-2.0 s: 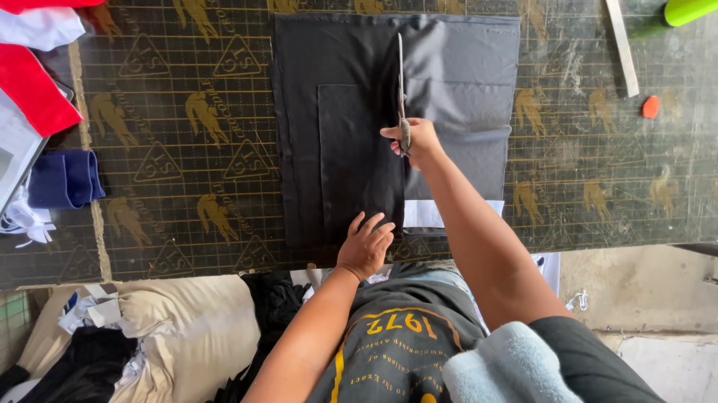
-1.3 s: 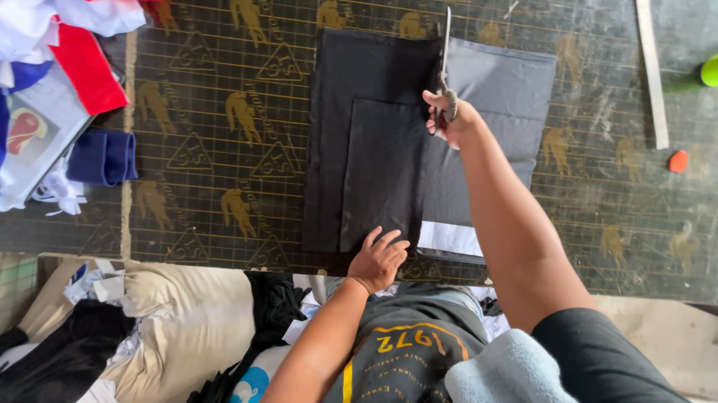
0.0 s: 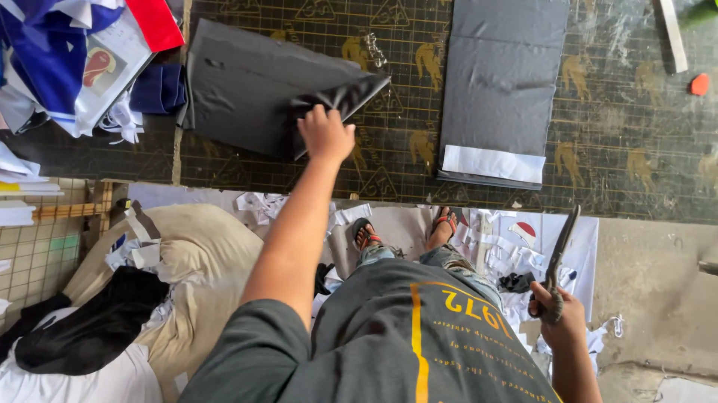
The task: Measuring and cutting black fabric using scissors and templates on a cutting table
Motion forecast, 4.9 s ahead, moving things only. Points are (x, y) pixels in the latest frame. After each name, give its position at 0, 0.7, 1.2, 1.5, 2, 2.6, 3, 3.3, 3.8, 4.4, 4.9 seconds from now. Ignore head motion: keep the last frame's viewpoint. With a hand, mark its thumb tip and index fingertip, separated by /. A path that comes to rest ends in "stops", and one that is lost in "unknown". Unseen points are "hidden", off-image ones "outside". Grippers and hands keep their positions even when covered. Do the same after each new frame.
large metal scissors: (554, 271) (543, 260) (560, 222) (599, 185) (630, 157) (616, 160) (612, 156) (612, 159) (609, 154) (605, 148) (602, 155)
plain black fabric piece: (269, 92) (293, 98) (297, 104) (308, 111) (329, 118) (293, 105) (283, 107) (285, 113) (303, 125) (136, 162) hidden
left hand: (353, 126)/(337, 121) (373, 169)/(355, 151) (388, 177)/(375, 170) (395, 173)/(383, 169) (393, 170)/(395, 169) (257, 135)/(252, 136) (301, 142)/(306, 143) (291, 136)/(271, 136) (328, 169)/(302, 162) (197, 128)/(238, 146) (434, 122)/(431, 117)
right hand: (533, 285)/(539, 299) (521, 279)/(531, 286) (542, 246)/(547, 250) (582, 215)/(588, 217) (611, 186)/(619, 189) (597, 187)/(606, 189) (589, 188)/(607, 195) (589, 189)/(611, 196) unknown

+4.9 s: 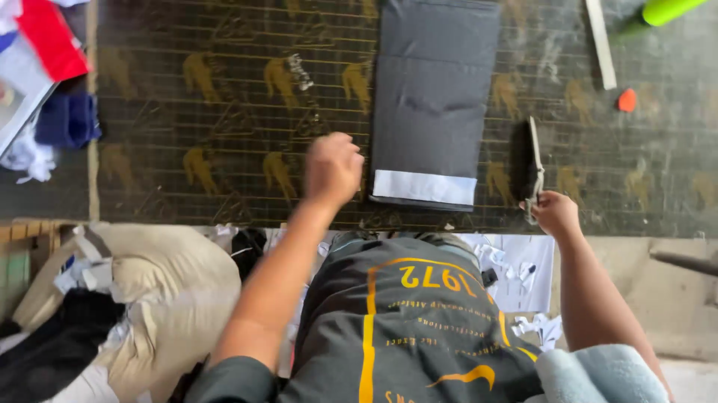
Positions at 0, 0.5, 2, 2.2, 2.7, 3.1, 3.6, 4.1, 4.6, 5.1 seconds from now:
large metal scissors: (537, 174) (554, 149) (608, 126) stops
rectangular black fabric stack: (433, 103) (432, 115) (444, 116) (443, 115) (430, 89) (430, 75) (408, 98) (393, 116) stops
white paper template strip: (424, 187) (440, 189) (477, 194) (472, 196) (449, 175) (464, 170) (340, 176) (302, 138) stops
L-shaped metal ruler: (599, 39) (599, 39) (599, 39) (599, 39) (599, 39) (599, 39) (599, 39) (606, 24) (626, 14) (605, 70)
left hand: (358, 155)/(356, 149) (435, 187)/(418, 153) (450, 109)/(446, 77) (447, 99)/(451, 65) (436, 67)/(440, 23) (470, 149)/(450, 115) (358, 170)/(367, 134) (389, 154)/(380, 121) (457, 112)/(450, 92) (481, 114)/(472, 108)
right hand: (525, 207)/(537, 204) (552, 187)/(558, 176) (578, 173)/(582, 173) (491, 190)/(489, 177) (494, 173)/(497, 161) (528, 124)/(530, 118) (449, 116)/(458, 89) (594, 63)/(613, 48) (571, 80)/(573, 84) (514, 183)/(516, 179)

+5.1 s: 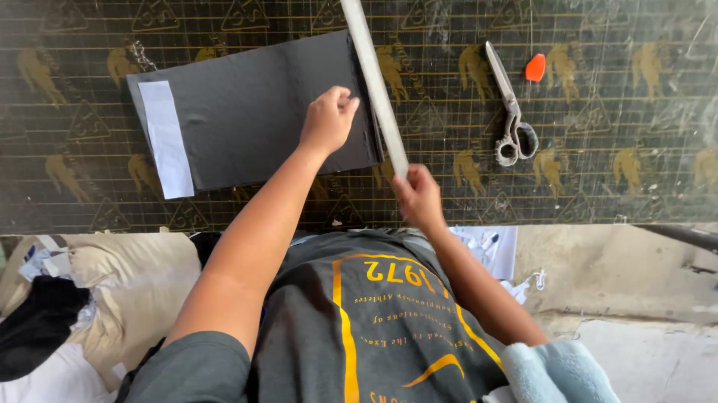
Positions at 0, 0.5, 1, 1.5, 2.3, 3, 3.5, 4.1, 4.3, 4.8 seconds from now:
large metal scissors: (512, 107) (514, 105) (452, 206) (385, 215) (373, 197) (369, 193) (358, 166) (353, 129) (349, 118) (345, 96)
L-shaped metal ruler: (371, 78) (407, 34) stops
left hand: (352, 103)/(346, 96) (344, 151)/(341, 134) (348, 161)/(347, 147) (348, 165)/(348, 146) (349, 168)/(348, 146) (350, 168)/(348, 145) (349, 170)/(346, 144) stops
right hand: (398, 178)/(403, 173) (513, 155)/(520, 140) (444, 250)/(443, 242) (379, 243)/(389, 244) (362, 232)/(374, 233) (358, 229)/(372, 231) (350, 203)/(365, 204) (349, 170)/(361, 172) (345, 154)/(361, 162) (344, 137)/(360, 142)

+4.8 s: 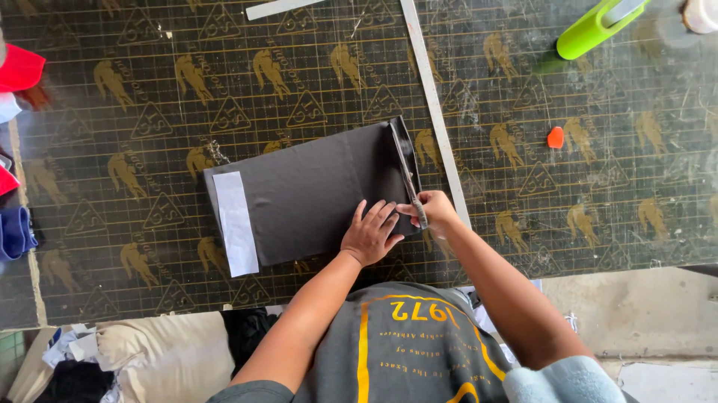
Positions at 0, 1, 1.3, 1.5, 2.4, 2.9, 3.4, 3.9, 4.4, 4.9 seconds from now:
large metal scissors: (407, 177) (521, 169) (528, 178) stops
L-shaped metal ruler: (432, 101) (432, 101) (432, 101) (432, 101) (432, 101) (437, 121) (444, 205) (377, 167) (406, 195) (406, 202)
orange tailor's chalk: (555, 138) (555, 138) (555, 138) (555, 138) (511, 177) (509, 249) (505, 396) (431, 311) (419, 326) (405, 309)
narrow black fabric strip: (411, 162) (411, 162) (409, 168) (456, 241) (475, 275) (475, 275) (475, 275) hidden hidden hidden
left hand: (405, 235)/(397, 215) (401, 235)/(392, 218) (402, 235)/(394, 219) (406, 235)/(398, 218) (387, 280)/(374, 264) (379, 263)/(372, 251) (314, 113)/(331, 107) (379, 181)/(368, 185) (412, 187)/(404, 192) (413, 188)/(406, 194)
right hand: (398, 207)/(413, 211) (515, 203)/(526, 195) (414, 227)/(414, 197) (454, 256)/(470, 261) (502, 179)/(508, 169) (456, 210)/(460, 205) (545, 402)/(532, 391) (429, 320)/(434, 310) (410, 328)/(413, 316) (398, 313)/(400, 305)

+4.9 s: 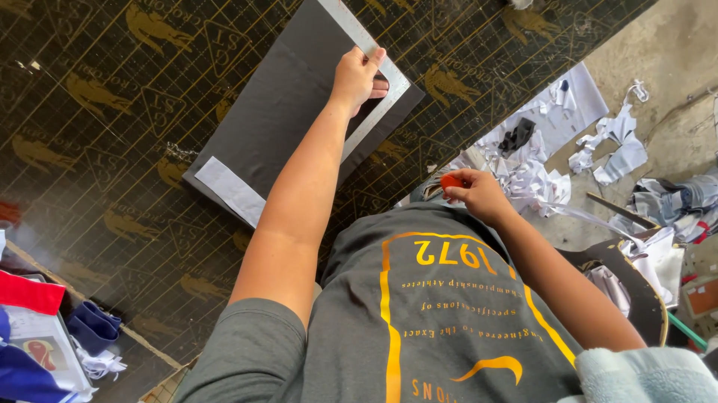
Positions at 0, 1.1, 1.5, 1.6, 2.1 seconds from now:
orange tailor's chalk: (451, 181) (409, 159) (375, 142) (372, 143) (389, 155)
right hand: (447, 190)/(444, 181) (409, 167)/(404, 160) (378, 150)/(384, 147) (376, 151)/(384, 148) (392, 163)/(397, 159)

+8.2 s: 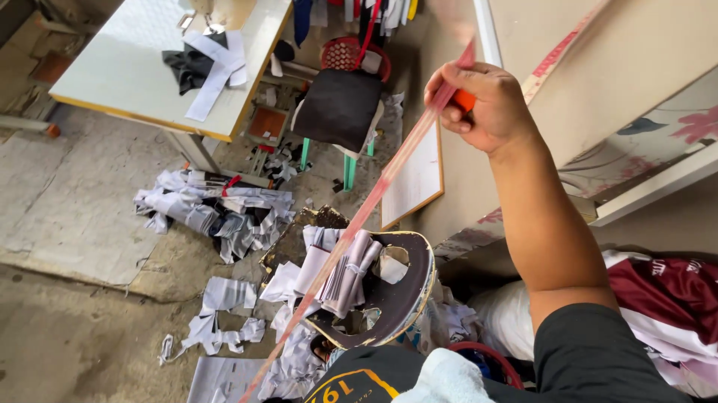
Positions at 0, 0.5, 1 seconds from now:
orange tailor's chalk: (463, 100) (412, 94) hidden
pink measuring tape: (387, 179) (355, 199) (262, 303)
right hand: (446, 65)/(434, 88) (389, 57)/(374, 81) (190, 225)/(176, 221)

